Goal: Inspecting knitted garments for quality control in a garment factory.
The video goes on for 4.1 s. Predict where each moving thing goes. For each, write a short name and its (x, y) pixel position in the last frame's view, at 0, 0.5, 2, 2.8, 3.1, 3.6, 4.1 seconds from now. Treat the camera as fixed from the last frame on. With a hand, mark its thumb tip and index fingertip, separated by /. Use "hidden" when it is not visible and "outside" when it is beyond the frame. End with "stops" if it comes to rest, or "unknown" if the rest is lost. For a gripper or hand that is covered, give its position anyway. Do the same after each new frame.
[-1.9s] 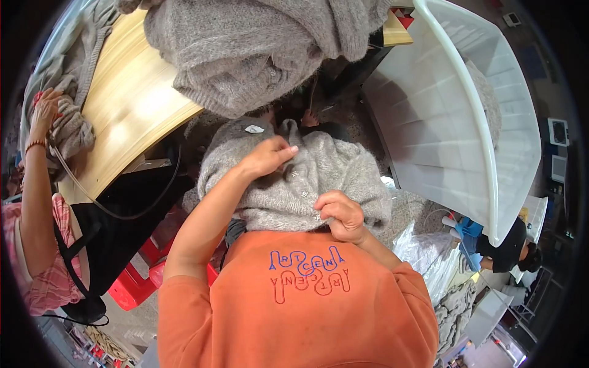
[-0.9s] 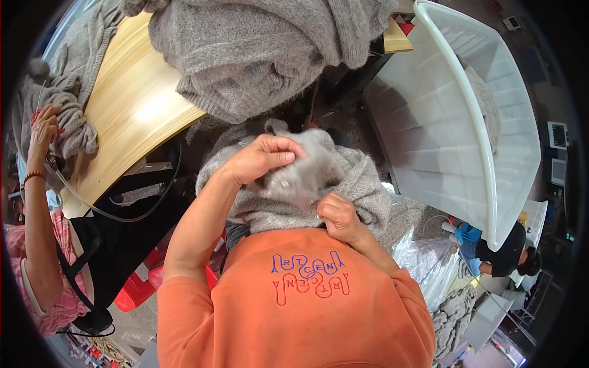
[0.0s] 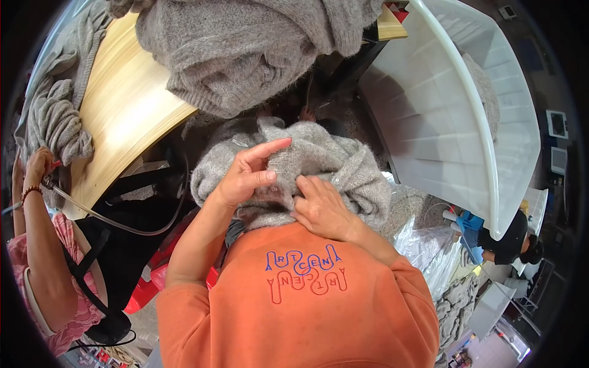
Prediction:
grey knitted cardigan: (299, 170) (290, 174) (287, 167) stops
left hand: (276, 175)/(288, 145) (259, 156)/(258, 125) (261, 195)/(262, 195) (286, 206)/(286, 211) (282, 200)/(286, 205) (271, 200)/(272, 192) (267, 196)/(268, 192)
right hand: (296, 213)/(302, 206) (333, 179)/(335, 157) (334, 190)/(327, 180) (300, 225)/(294, 219) (295, 214)/(289, 208) (288, 201)/(282, 195) (288, 199)/(283, 195)

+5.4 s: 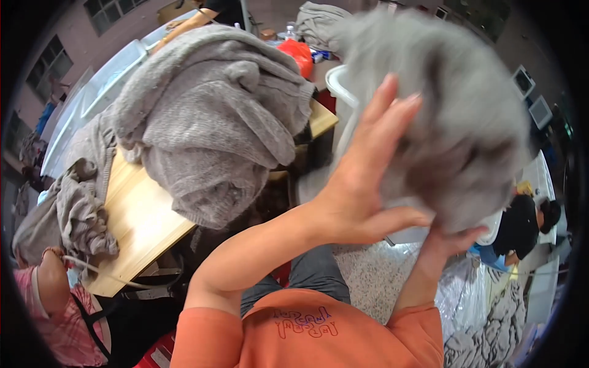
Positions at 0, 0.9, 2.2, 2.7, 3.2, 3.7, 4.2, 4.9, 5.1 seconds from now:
grey knitted cardigan: (442, 120) (420, 129) stops
grey knitted cardigan: hidden (95, 138) (300, 247) (304, 256) (233, 296) (270, 261) (266, 260) (271, 257) (270, 256)
left hand: (422, 204)/(412, 114) (154, 29)/(159, 17) (292, 266)/(292, 263) (264, 264)/(264, 261) (96, 261)/(92, 271) (240, 257)/(254, 258) (233, 281)/(248, 281) (270, 269)/(269, 258) (267, 265)/(269, 262)
right hand: (472, 220)/(463, 185) (315, 259)/(315, 244) (294, 273)/(290, 256) (341, 238)/(344, 226) (447, 285)/(438, 259) (296, 268)/(290, 240) (274, 265)/(265, 256) (275, 264)/(273, 263) (277, 268)/(275, 258)

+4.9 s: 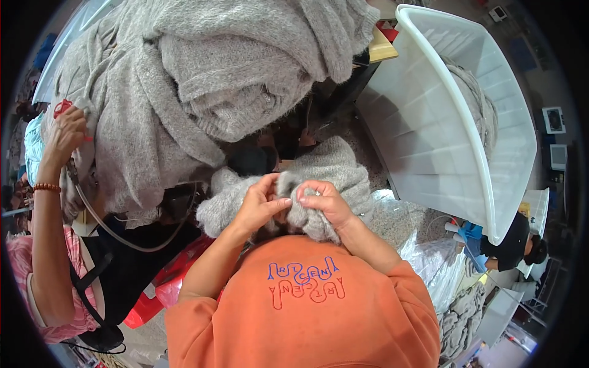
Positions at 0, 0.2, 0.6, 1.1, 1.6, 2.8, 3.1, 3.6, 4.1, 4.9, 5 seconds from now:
grey knitted cardigan: (296, 189) (295, 186) (293, 185) (293, 193) (287, 184) stops
left hand: (291, 202)/(292, 188) (288, 197)/(289, 193) (290, 206)/(290, 205) (231, 169)/(238, 164) (161, 160)/(168, 147) (285, 209)/(290, 204) (279, 209)/(286, 201) (279, 205)/(288, 197) (282, 197)/(284, 197) (277, 187)/(281, 188) (271, 183)/(277, 184)
right hand: (301, 199)/(300, 197) (303, 203)/(302, 191) (295, 201)/(292, 198) (321, 197)/(319, 182) (393, 174)/(399, 165) (303, 207)/(296, 203) (300, 205)/(297, 201) (300, 197)/(299, 196) (318, 178)/(314, 166) (290, 207)/(290, 186) (295, 207)/(296, 182)

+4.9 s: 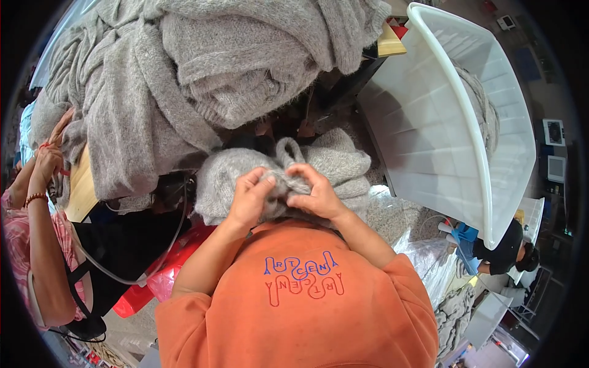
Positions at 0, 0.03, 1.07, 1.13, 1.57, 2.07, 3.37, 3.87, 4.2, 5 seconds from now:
left hand: (275, 178)/(280, 179) (270, 174)/(275, 175) (258, 187)/(255, 185) (255, 189)/(250, 188) (250, 190)/(249, 188) (261, 180)/(266, 179) (289, 188)/(292, 187) (286, 190)/(289, 183) (283, 193)/(289, 185) (276, 188)/(279, 185)
right hand: (287, 199)/(288, 177) (293, 199)/(294, 173) (337, 189)/(329, 179) (337, 188)/(329, 178) (328, 198)/(321, 191) (336, 190)/(331, 181) (310, 202)/(300, 192) (306, 193)/(297, 186) (309, 197)/(298, 190) (300, 197)/(291, 183)

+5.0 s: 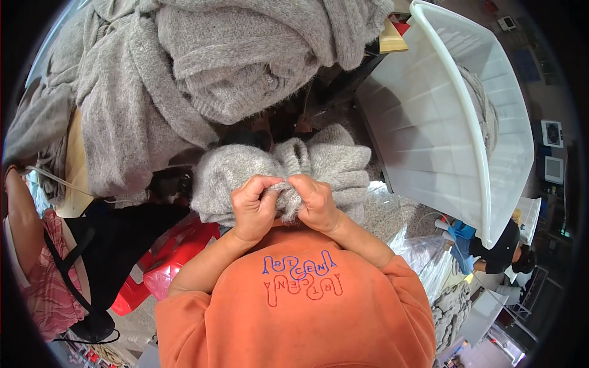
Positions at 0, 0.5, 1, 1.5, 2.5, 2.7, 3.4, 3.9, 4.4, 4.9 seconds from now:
left hand: (274, 187)/(278, 183) (278, 186)/(280, 186) (287, 184)/(289, 186) (284, 195)/(286, 195) (284, 194)/(289, 191) (278, 187)/(285, 175) (291, 187)/(292, 190) (288, 194)/(289, 186) (284, 194)/(287, 187) (282, 200)/(286, 194)
right hand: (299, 195)/(290, 182) (305, 200)/(296, 191) (296, 189)/(293, 183) (299, 203)/(291, 201) (293, 198)/(284, 193) (309, 195)/(292, 177) (304, 207)/(297, 202) (300, 198)/(295, 191) (309, 194)/(294, 182) (310, 204)/(295, 194)

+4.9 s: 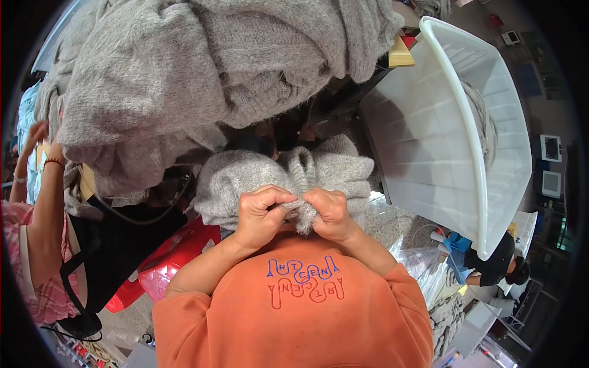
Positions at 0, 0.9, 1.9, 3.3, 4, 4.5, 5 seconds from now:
left hand: (289, 206)/(293, 200) (269, 185)/(275, 181) (290, 193)/(288, 202) (243, 184)/(247, 180) (293, 201)/(296, 204) (288, 199)/(289, 196) (287, 202)/(290, 196)
right hand: (315, 211)/(302, 201) (326, 191)/(321, 176) (295, 207)/(295, 200) (347, 210)/(338, 202) (305, 214)/(302, 206) (304, 204)/(297, 199) (312, 199)/(297, 192)

